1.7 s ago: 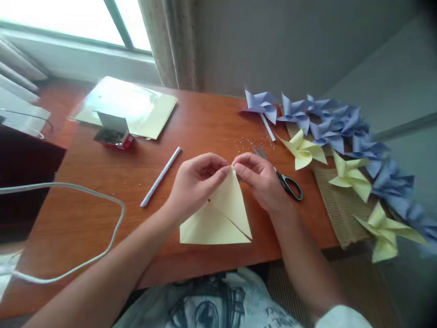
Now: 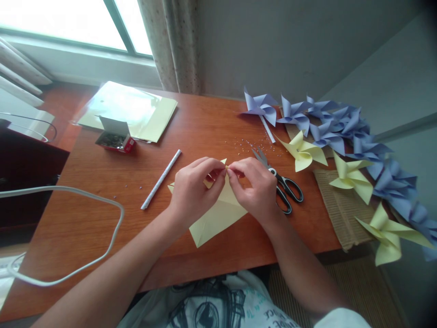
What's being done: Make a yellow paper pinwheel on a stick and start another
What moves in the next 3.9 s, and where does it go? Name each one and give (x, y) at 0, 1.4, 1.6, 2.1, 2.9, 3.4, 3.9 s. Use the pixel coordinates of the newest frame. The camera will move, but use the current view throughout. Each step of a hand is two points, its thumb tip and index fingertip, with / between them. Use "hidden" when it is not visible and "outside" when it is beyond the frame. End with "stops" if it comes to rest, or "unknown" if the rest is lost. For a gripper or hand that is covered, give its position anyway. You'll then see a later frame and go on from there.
yellow paper square with diagonal cuts: (214, 208) (216, 206) (217, 206) (219, 205) (223, 201) (224, 201) (230, 204)
black-handled scissors: (280, 180) (280, 180) (280, 180) (280, 180) (276, 179) (280, 193) (262, 194)
left hand: (222, 174)/(224, 177) (228, 174)/(229, 179) (229, 175)/(230, 177) (229, 176)/(229, 179) (231, 175)/(231, 179) (234, 177)/(234, 182) (237, 181)/(242, 185)
right hand: (231, 173)/(226, 174) (229, 171)/(232, 173) (231, 171)/(234, 172) (230, 171)/(234, 175) (280, 194)/(283, 178) (268, 207)/(272, 182) (256, 213)/(260, 180)

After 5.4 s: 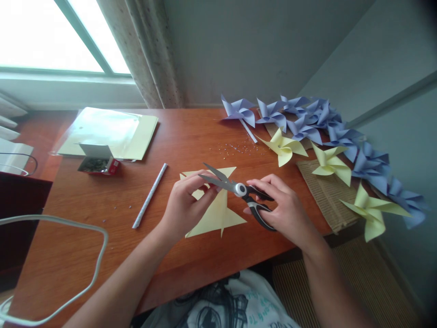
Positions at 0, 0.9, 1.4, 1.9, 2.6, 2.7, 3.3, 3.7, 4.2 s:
yellow paper square with diagonal cuts: (216, 208) (204, 212) (204, 216) (203, 216) (203, 214) (203, 214) (202, 214) (202, 215) (200, 217)
black-handled scissors: (247, 194) (261, 175) (271, 182) (269, 181) (265, 180) stops
left hand: (222, 186)/(225, 188) (212, 178)/(212, 180) (217, 182)/(213, 185) (217, 182)/(211, 186) (218, 180)/(211, 185) (218, 178)/(210, 183) (215, 181)/(212, 179) (215, 178)/(210, 181) (215, 178)/(210, 186)
right hand: (245, 210)/(246, 184) (263, 188)/(265, 171) (274, 195)/(277, 180) (272, 192)/(275, 180) (267, 193)/(263, 184) (244, 193)/(240, 183) (217, 183)/(218, 184) (215, 184)/(218, 187) (216, 186)/(217, 189)

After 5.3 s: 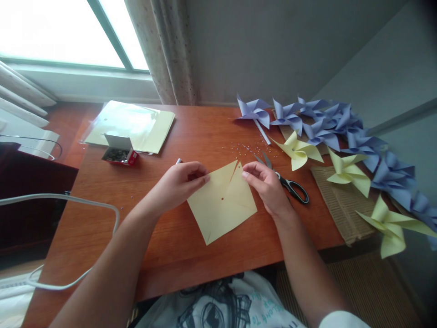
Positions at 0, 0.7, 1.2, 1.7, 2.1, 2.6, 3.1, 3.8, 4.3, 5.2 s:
yellow paper square with diagonal cuts: (223, 200) (224, 205) (221, 213) (215, 222) (213, 213) (211, 207) (213, 211) stops
left hand: (214, 179)/(207, 183) (216, 182)/(211, 185) (216, 186)/(216, 187) (217, 180)/(218, 177) (213, 166)/(212, 163) (225, 178)/(224, 181) (228, 182)/(229, 186) (230, 182)/(230, 183) stops
right hand: (241, 173)/(243, 173) (243, 170)/(244, 178) (237, 177)/(235, 172) (222, 192)/(218, 183) (221, 186)/(220, 186) (228, 179)/(228, 178) (233, 180)/(229, 181) (233, 182)/(226, 181) (237, 175)/(234, 175) (231, 180)/(232, 181)

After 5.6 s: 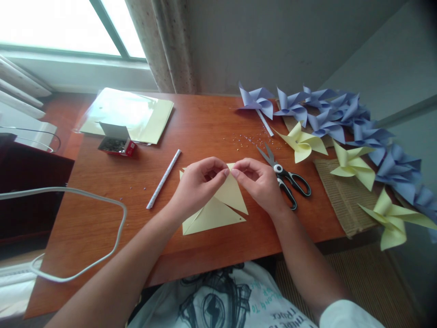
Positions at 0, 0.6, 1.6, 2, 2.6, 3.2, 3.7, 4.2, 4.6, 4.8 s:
left hand: (232, 172)/(229, 176) (232, 174)/(230, 178) (229, 174)/(229, 179) (232, 176)/(231, 180) (227, 174)/(228, 178) (224, 171)/(226, 173) stops
right hand: (232, 171)/(233, 172) (231, 173)/(232, 174) (233, 174)/(232, 177) (234, 172)/(233, 174) (233, 173)/(232, 175) (232, 172)/(229, 176) (230, 176)/(222, 172) (236, 171)/(231, 170) (234, 173)/(227, 171) (233, 173)/(225, 170)

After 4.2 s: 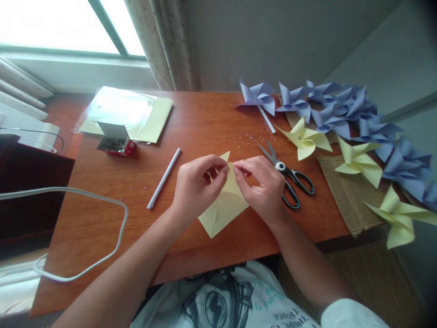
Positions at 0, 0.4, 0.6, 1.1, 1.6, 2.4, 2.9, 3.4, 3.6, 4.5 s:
black-handled scissors: (285, 172) (285, 172) (285, 172) (285, 172) (285, 172) (285, 172) (285, 173) (284, 175) (291, 183) (264, 187)
left hand: (226, 171)/(228, 174) (225, 171)/(228, 174) (225, 171)/(227, 174) (225, 168)/(226, 173) (228, 172)/(230, 177) (234, 171)/(233, 173) (230, 170)/(230, 172) (233, 171)/(233, 171) (234, 171)/(234, 172) (235, 177)/(240, 179)
right hand: (237, 169)/(232, 168) (235, 171)/(228, 169) (234, 172)/(226, 169) (236, 173)/(225, 167) (235, 168)/(233, 168) (235, 168)/(236, 170) (291, 184)/(291, 168) (284, 189)/(291, 175) (279, 199)/(283, 172) (262, 206)/(265, 170)

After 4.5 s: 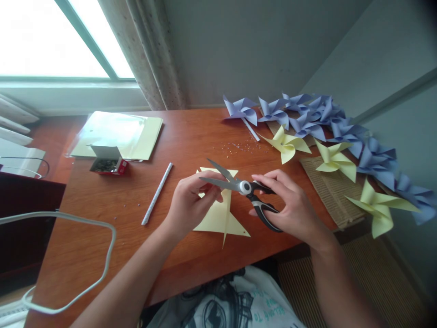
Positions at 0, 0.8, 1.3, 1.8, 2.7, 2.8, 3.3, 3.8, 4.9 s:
yellow paper square with diagonal cuts: (220, 206) (220, 210) (218, 211) (218, 212) (216, 206) (215, 206) (214, 206) (212, 207) (209, 208)
black-handled scissors: (251, 192) (251, 192) (251, 192) (252, 193) (258, 181) (259, 178) (279, 180) (278, 180) (272, 178)
left hand: (223, 186)/(228, 187) (224, 187)/(227, 188) (222, 188)/(226, 187) (221, 188)/(226, 186) (224, 181)/(221, 183) (222, 178)/(219, 182) (222, 179)/(220, 177) (223, 181)/(220, 183) (221, 176)/(214, 180)
right hand: (251, 210)/(251, 177) (254, 205)/(253, 177) (255, 203)/(254, 176) (255, 205)/(254, 177) (253, 192)/(255, 176) (259, 190)/(260, 174) (283, 190)/(284, 179) (283, 191)/(283, 178) (220, 182)/(220, 185)

